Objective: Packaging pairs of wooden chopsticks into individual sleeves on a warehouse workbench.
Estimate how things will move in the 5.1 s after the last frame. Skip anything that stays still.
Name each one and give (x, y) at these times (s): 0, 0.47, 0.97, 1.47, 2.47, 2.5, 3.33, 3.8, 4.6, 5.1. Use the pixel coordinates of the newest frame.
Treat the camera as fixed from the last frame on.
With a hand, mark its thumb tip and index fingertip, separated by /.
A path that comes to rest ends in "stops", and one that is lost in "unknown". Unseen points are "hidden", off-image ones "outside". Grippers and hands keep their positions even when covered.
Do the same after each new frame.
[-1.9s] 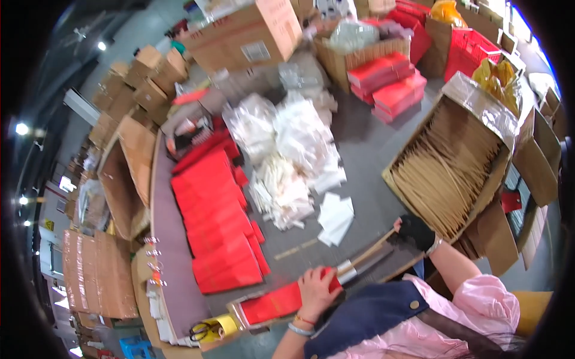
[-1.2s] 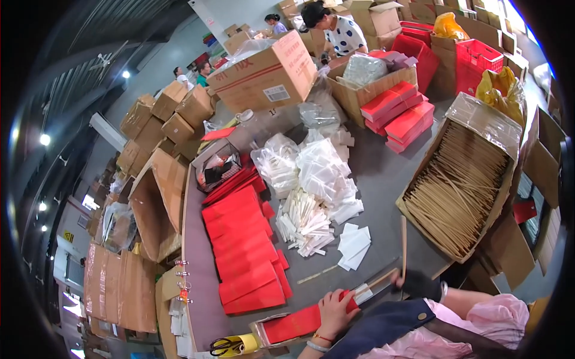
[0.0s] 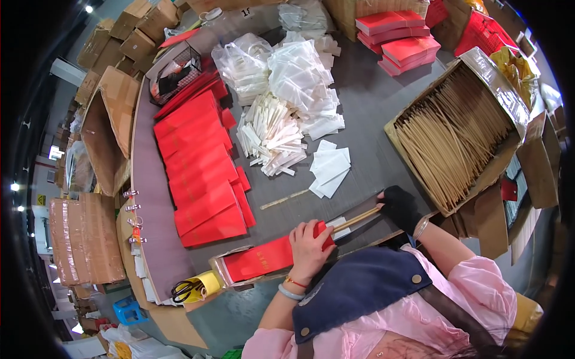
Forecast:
long metal guide scoop: (358, 218) (357, 218) (368, 215) (336, 230) (345, 227) (345, 227) (345, 227) (345, 227) (370, 208) (353, 227)
red paper sleeve: (279, 254) (281, 253) (212, 223) (212, 223) (212, 223) (212, 223) (212, 223) (212, 223) hidden hidden
red paper sleeve: hidden hidden (268, 255) (269, 253) (279, 251) (279, 251) (279, 251) (278, 252) (211, 222) (212, 225)
pair of wooden chopsticks: hidden hidden hidden hidden hidden hidden (367, 193) (337, 229) hidden hidden
white folded napkin: (332, 173) (332, 173) (332, 173) (332, 173) (332, 173) (332, 173) (347, 214) (335, 231) hidden hidden
left hand: (332, 247)/(331, 228) (325, 244)/(330, 231) (318, 239)/(288, 223) (313, 227)/(292, 207) (292, 199)/(289, 200) (292, 200)/(289, 202) (338, 224)/(329, 218) (332, 249)/(322, 223) (265, 224)/(255, 209) (321, 238)/(286, 220)
right hand: (380, 205)/(382, 199) (360, 234)/(356, 207) (368, 234)/(367, 205) (334, 243)/(326, 218) (460, 159)/(463, 153) (460, 158)/(463, 153) (401, 195)/(397, 188) (366, 220)/(364, 215) (370, 223)/(370, 197) (344, 248)/(338, 221)

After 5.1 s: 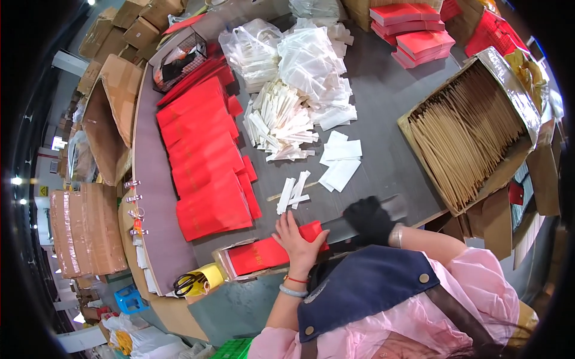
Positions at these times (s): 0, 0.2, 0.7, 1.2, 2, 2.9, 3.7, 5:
long metal guide scoop: (359, 223) (337, 231) (350, 224) (350, 224) (350, 224) (357, 217) (373, 213) (354, 220)
red paper sleeve: (275, 251) (274, 250) (269, 253) (269, 253) (278, 250) (280, 249) (212, 213) (212, 213)
white folded napkin: (343, 151) (343, 151) (343, 151) (344, 157) (332, 230) hidden hidden hidden
left hand: (327, 233)/(291, 214) (312, 218)/(294, 202) (327, 165)/(325, 162) (336, 168)/(331, 162) (329, 242)/(321, 217) (332, 243)/(341, 224) (325, 234)/(295, 217) (288, 185)/(287, 183)
right hand: (350, 244)/(345, 216) (346, 239)/(336, 212) (465, 164)/(470, 153) (468, 161)/(472, 153) (382, 208)/(379, 201) (357, 234)/(349, 212) (371, 231)/(366, 203) (374, 173)/(376, 156)

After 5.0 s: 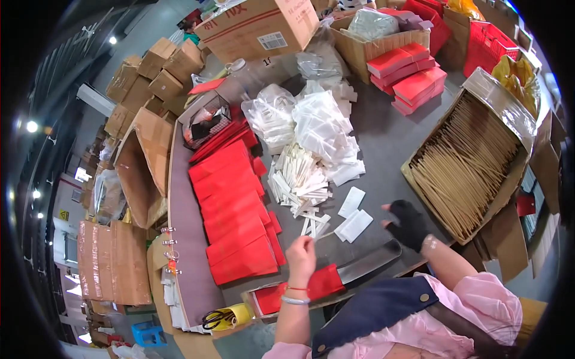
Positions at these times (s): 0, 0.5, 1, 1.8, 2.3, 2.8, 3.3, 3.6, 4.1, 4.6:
long metal guide scoop: (365, 265) (365, 265) (365, 265) (365, 265) (365, 265) (365, 265) (374, 265) (391, 245) (387, 258) (383, 263)
red paper sleeve: (296, 290) (296, 290) (296, 290) (296, 290) (299, 293) (305, 294) (309, 291) (244, 267) stops
pair of wooden chopsticks: hidden hidden hidden (427, 177) (378, 253) (370, 261) hidden hidden hidden hidden
white folded napkin: (357, 225) (360, 230) (364, 227) (372, 269) (367, 267) (356, 270) hidden hidden hidden hidden
left hand: (311, 240)/(311, 238) (360, 238)/(352, 231) (363, 232)/(356, 220) (368, 271)/(366, 263) (350, 287)/(340, 266) (353, 287)/(344, 264) (355, 282)/(358, 271) (280, 260)/(282, 252) (346, 279)/(318, 267) (346, 280)/(319, 266)
right hand: (386, 224)/(387, 208) (471, 205)/(477, 192) (473, 195)/(475, 188) (455, 202)/(455, 191) (410, 251)/(406, 243) (392, 253)/(391, 248) (374, 274)/(375, 261) (392, 259)/(395, 240) (384, 274)/(380, 250) (382, 280)/(376, 256)

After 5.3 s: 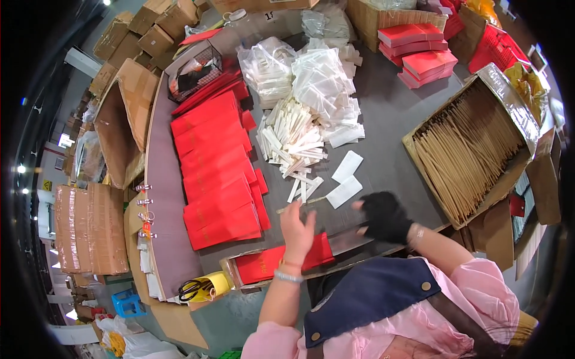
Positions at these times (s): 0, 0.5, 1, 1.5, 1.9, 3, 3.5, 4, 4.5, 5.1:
long metal guide scoop: (349, 240) (349, 240) (349, 240) (349, 240) (349, 240) (379, 227) (364, 235) (357, 239) stops
red paper sleeve: (280, 260) (280, 260) (280, 260) (286, 260) (292, 258) (217, 203) stops
pair of wooden chopsticks: hidden hidden (468, 146) (363, 223) (357, 229) hidden hidden hidden hidden hidden
white folded napkin: (344, 192) (344, 192) (342, 192) (355, 238) (350, 239) hidden hidden hidden hidden hidden
white folded napkin: (347, 167) (347, 167) (347, 167) (347, 167) (347, 167) (347, 167) (347, 167) (350, 176) (355, 183) (357, 189)
left hand: (316, 215)/(300, 200) (300, 187)/(299, 187) (335, 202)/(330, 195) (341, 251)/(333, 232) (341, 253)/(335, 229) (331, 245)/(303, 227) (330, 246)/(305, 227) (300, 202)/(295, 198) (321, 191)/(320, 191) (350, 197)/(347, 192)
right hand: (362, 233)/(358, 208) (471, 181)/(475, 171) (479, 176)/(480, 171) (398, 222)/(392, 214) (378, 224)/(379, 218) (378, 243)/(377, 216) (362, 255)/(361, 228) (359, 196)/(355, 176) (458, 191)/(465, 180) (456, 189)/(459, 183)

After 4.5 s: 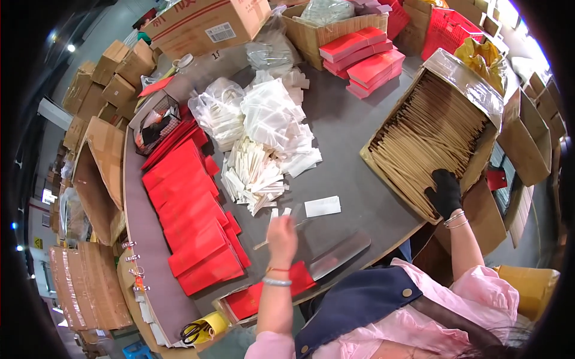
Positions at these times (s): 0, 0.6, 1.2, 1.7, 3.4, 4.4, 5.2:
long metal guide scoop: (336, 258) (336, 258) (336, 258) (336, 258) (357, 248) (338, 256) (338, 256)
red paper sleeve: (262, 294) (262, 294) (268, 293) (274, 291) (195, 247) stops
pair of wooden chopsticks: hidden hidden (353, 205) (329, 257) hidden hidden hidden
white folded napkin: (323, 206) (325, 211) (334, 260) (324, 263) hidden hidden hidden
white folded napkin: hidden hidden hidden hidden hidden (315, 178) (322, 194)
small bunch of white napkins: hidden hidden hidden hidden hidden (310, 200) (327, 212)
bunch of white toothpick packets: (281, 214) (281, 214) (281, 214) (281, 214) (281, 214) (271, 221) (267, 224)
left hand: (291, 221)/(290, 220) (320, 221)/(317, 216) (317, 279)/(305, 262) (324, 279)/(313, 258) (314, 270)/(283, 257) (273, 231)/(270, 230) (313, 198)/(313, 191)
right hand: (428, 187)/(433, 174) (426, 185)/(429, 178) (372, 221)/(369, 218) (355, 244)/(350, 241) (348, 267)/(345, 243) (325, 209)/(319, 193) (435, 178)/(438, 169)

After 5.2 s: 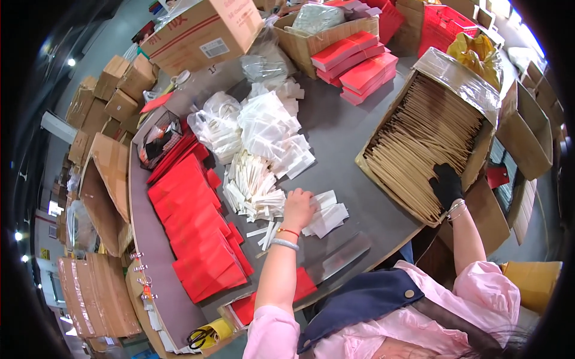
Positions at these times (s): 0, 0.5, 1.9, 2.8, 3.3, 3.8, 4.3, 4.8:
long metal guide scoop: (338, 260) (338, 260) (350, 244) (323, 265) (331, 269) stops
red paper sleeve: (270, 298) (270, 298) (256, 287) (207, 266) stops
red paper sleeve: hidden hidden (280, 299) (267, 295) stops
white folded napkin: (320, 201) (335, 258) hidden hidden hidden hidden hidden hidden
bunch of white toothpick packets: (267, 234) (267, 234) (267, 234) (267, 234) (284, 233) stops
left hand: (311, 206)/(311, 199) (328, 267)/(322, 258) (295, 278)/(296, 270) (305, 271)/(279, 259) (283, 242)/(280, 241) (275, 241)/(273, 241) stops
right hand: (432, 180)/(435, 170) (433, 171)/(434, 166) (354, 259)/(346, 238) (321, 282)/(311, 264) (371, 235)/(369, 219) (356, 237)/(353, 221) (355, 240)/(353, 225) (354, 243)/(351, 229)

